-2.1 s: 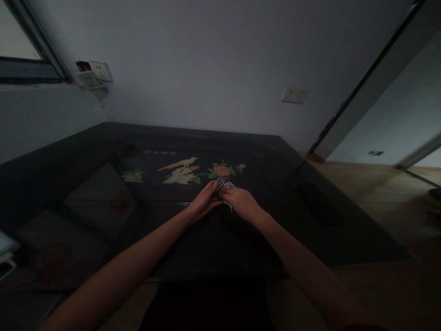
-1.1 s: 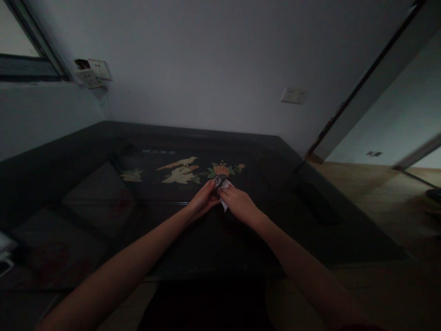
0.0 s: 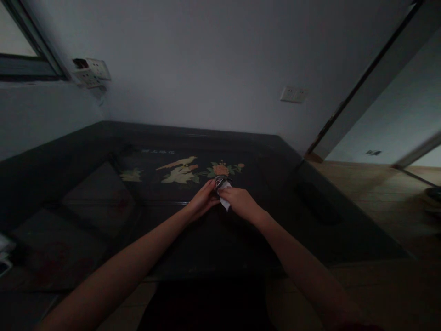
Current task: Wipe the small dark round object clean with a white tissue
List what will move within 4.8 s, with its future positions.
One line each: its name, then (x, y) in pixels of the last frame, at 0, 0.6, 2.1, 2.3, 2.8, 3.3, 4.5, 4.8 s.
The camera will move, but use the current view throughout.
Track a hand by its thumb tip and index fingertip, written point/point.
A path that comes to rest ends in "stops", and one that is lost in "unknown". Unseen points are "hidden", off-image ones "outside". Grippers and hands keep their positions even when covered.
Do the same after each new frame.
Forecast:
right hand: (225, 198)/(215, 195) (225, 198)/(212, 193) (225, 199)/(213, 196) (226, 199)/(216, 196) (225, 198)/(213, 195) (224, 199)/(216, 196) (227, 199)/(214, 195) (225, 193)/(215, 186)

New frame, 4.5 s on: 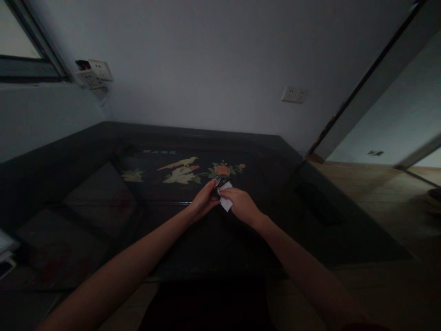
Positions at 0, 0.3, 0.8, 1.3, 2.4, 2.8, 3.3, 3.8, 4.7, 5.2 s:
white tissue: (226, 197) (228, 190) (222, 191) (221, 190) (223, 196) (223, 184) (227, 189) (224, 189) (228, 187) (222, 189)
right hand: (229, 199)/(216, 195) (226, 194)/(216, 187) (222, 199)/(214, 189) (221, 200)/(215, 189) (223, 201)/(212, 195) (219, 198)/(214, 188) (225, 199)/(221, 194) (222, 193)/(215, 180) (224, 198)/(220, 189) (222, 200)/(213, 190)

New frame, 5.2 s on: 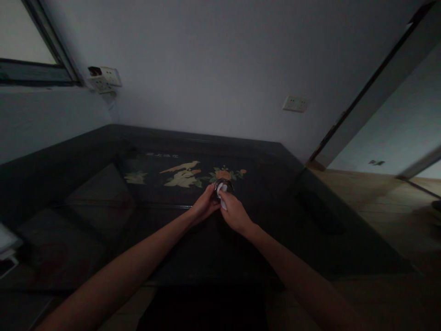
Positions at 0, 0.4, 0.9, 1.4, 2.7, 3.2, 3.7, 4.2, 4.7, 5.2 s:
right hand: (222, 204)/(214, 195) (221, 202)/(214, 193) (223, 203)/(220, 192) (222, 206)/(213, 193) (215, 206)/(212, 189) (218, 205)/(213, 194) (222, 203)/(220, 192) (221, 203)/(218, 189) (223, 206)/(216, 194) (222, 201)/(220, 187)

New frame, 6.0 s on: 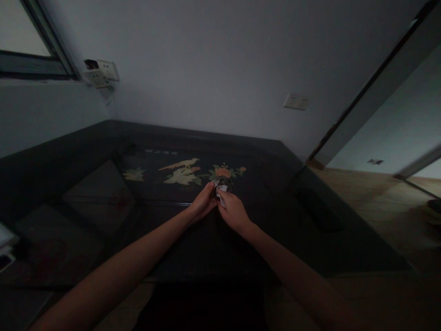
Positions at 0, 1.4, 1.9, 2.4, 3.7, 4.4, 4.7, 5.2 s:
white tissue: (222, 194) (224, 190) (226, 186) (227, 189) (226, 192) (239, 180) (242, 180) (236, 183)
left hand: (215, 182)/(220, 183) (215, 183)/(222, 183) (215, 183)/(223, 182) (220, 185)/(221, 186) (219, 184)/(219, 185) (215, 182)/(218, 180) (204, 178)/(219, 179) (211, 181)/(224, 183)
right hand: (220, 201)/(214, 191) (220, 201)/(216, 196) (221, 199)/(218, 185) (223, 200)/(219, 196) (223, 196)/(217, 192) (241, 180)/(241, 175) (243, 180)/(246, 174) (233, 186)/(234, 179)

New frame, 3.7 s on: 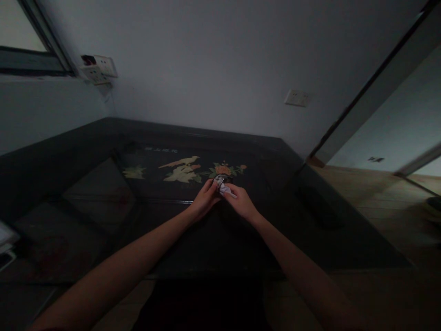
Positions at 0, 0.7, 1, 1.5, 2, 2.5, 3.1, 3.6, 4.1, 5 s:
small dark faceted glass ashtray: (221, 184) (215, 180) (217, 181) (222, 185) (216, 181) (217, 183) (228, 192) (229, 183) (226, 185) (221, 188)
white tissue: (226, 189) (240, 178) (242, 178) (236, 181) (233, 184) (224, 187) (219, 181) (208, 179) (213, 181) (216, 175)
left hand: (219, 181)/(219, 182) (215, 179)/(218, 177) (204, 176)/(219, 177) (211, 179)/(225, 181) (208, 174)/(217, 177) (215, 181)/(220, 179) (221, 186)/(227, 182) (213, 180)/(201, 162) (213, 177)/(216, 176) (213, 178)/(219, 171)
right hand: (223, 193)/(217, 190) (241, 177)/(242, 173) (244, 178)/(246, 171) (233, 184)/(234, 176) (242, 177)/(240, 175) (236, 177)/(230, 175) (233, 183)/(226, 179) (239, 175)/(229, 177) (237, 177)/(227, 178) (228, 185)/(227, 182)

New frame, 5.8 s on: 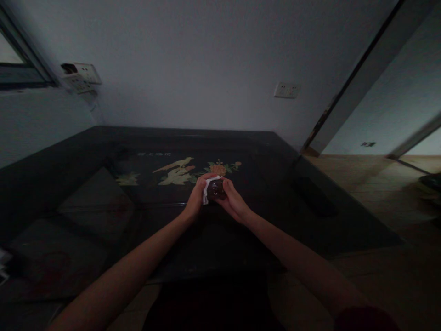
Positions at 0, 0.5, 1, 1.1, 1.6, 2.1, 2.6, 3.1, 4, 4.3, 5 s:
white tissue: (208, 187) (204, 185) (207, 184) (203, 184) (211, 187) (203, 183) (209, 175) (206, 182) (203, 178) (203, 179) (202, 174)
left hand: (206, 180)/(214, 176) (200, 177)/(205, 171) (202, 177)/(210, 174) (198, 176)/(210, 177) (207, 180)/(214, 174) (199, 176)/(208, 176) (200, 163)/(215, 163) (204, 173)/(211, 170) (203, 173)/(211, 174) (201, 173)/(209, 174) (201, 174)/(206, 177)
right hand: (223, 182)/(220, 181) (217, 189)/(212, 187) (212, 194)/(214, 184) (212, 194)/(214, 183) (216, 190)/(217, 183) (212, 196)/(210, 185) (215, 178)/(211, 179) (214, 186)/(213, 183) (211, 190)/(211, 181) stops

